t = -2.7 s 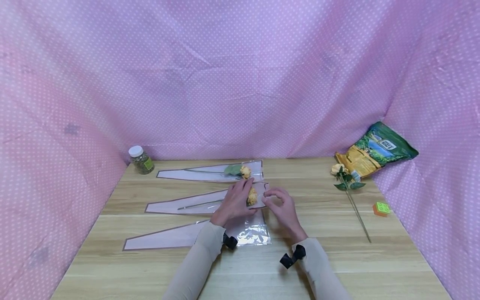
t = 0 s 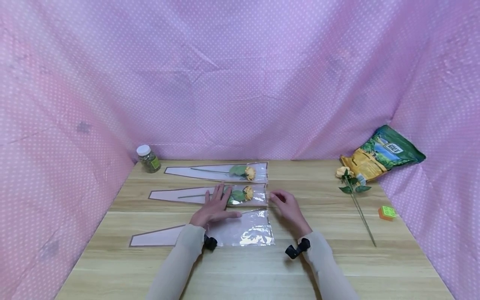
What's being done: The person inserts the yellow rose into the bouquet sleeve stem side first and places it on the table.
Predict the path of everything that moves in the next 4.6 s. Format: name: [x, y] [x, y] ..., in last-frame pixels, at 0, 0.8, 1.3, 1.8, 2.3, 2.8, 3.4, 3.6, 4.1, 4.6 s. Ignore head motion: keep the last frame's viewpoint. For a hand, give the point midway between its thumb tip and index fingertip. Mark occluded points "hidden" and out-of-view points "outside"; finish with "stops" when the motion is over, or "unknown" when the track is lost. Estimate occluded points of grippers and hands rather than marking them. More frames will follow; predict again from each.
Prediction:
clear pink bouquet sleeve: [179, 236] [179, 236] [179, 236] [179, 236] [209, 226] [214, 221] [225, 224] [229, 224] [225, 216] [227, 218]
left hand: [233, 201] [235, 225] [239, 229] stops
right hand: [269, 196] [270, 221] [269, 229] [267, 228] [265, 229] [264, 224] [270, 214] [271, 212] [269, 212] [267, 212]

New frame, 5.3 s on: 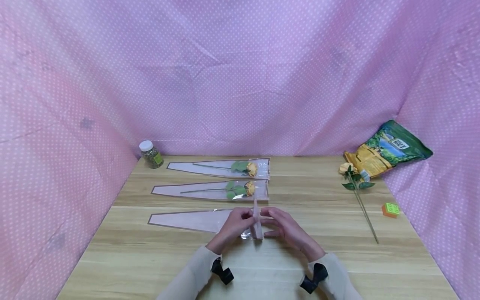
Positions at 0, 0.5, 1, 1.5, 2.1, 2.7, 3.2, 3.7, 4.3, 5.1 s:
left hand: [255, 223] [258, 223] [266, 225] stops
right hand: [263, 212] [264, 214] [265, 215] [269, 217] [274, 218] [276, 220] [274, 218] [289, 206] [357, 195] [365, 204]

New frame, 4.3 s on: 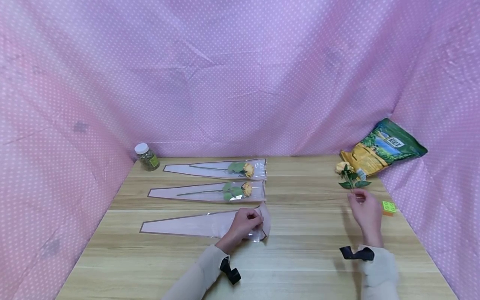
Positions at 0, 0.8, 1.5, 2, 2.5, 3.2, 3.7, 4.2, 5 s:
yellow rose with stem: [353, 189] [354, 193] [354, 194] [353, 189] [353, 186] [354, 180] [343, 185] [331, 192] [312, 198]
right hand: [354, 194] [362, 203] [360, 208] [359, 205] unknown

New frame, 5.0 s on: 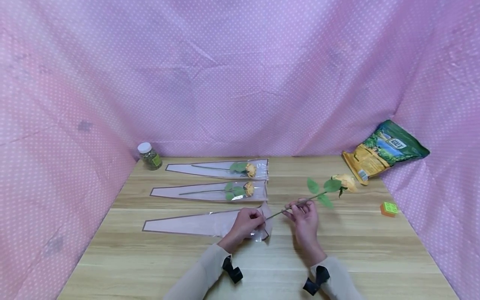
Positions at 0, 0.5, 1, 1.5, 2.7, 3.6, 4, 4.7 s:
yellow rose with stem: [314, 197] [304, 203] [303, 207] [302, 207] [301, 206] [300, 203] [299, 203] [295, 206]
right hand: [295, 205] [287, 210] [283, 213] [283, 211] [307, 205] [309, 198] [310, 197] [305, 202]

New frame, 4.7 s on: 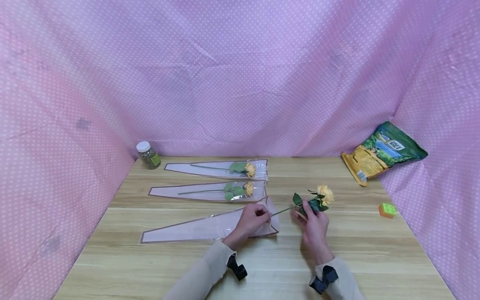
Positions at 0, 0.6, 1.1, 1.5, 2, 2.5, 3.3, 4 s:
yellow rose with stem: [295, 207] [285, 211] [278, 213] [274, 214] [272, 214] [272, 214] stops
right hand: [305, 202] [294, 208] [288, 208] [283, 210] [281, 210] [280, 211] [280, 210] [275, 211]

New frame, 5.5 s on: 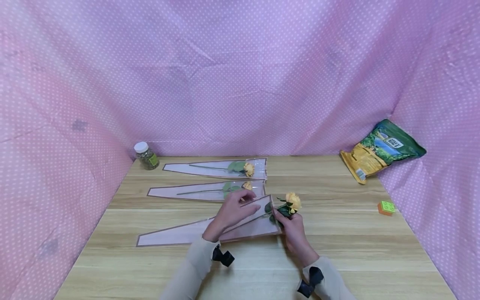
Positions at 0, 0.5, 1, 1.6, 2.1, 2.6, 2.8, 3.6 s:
left hand: [257, 204] [259, 217] stops
right hand: [272, 211] [278, 207] [279, 206] [278, 205] [293, 198] [297, 196] [295, 196] [291, 198]

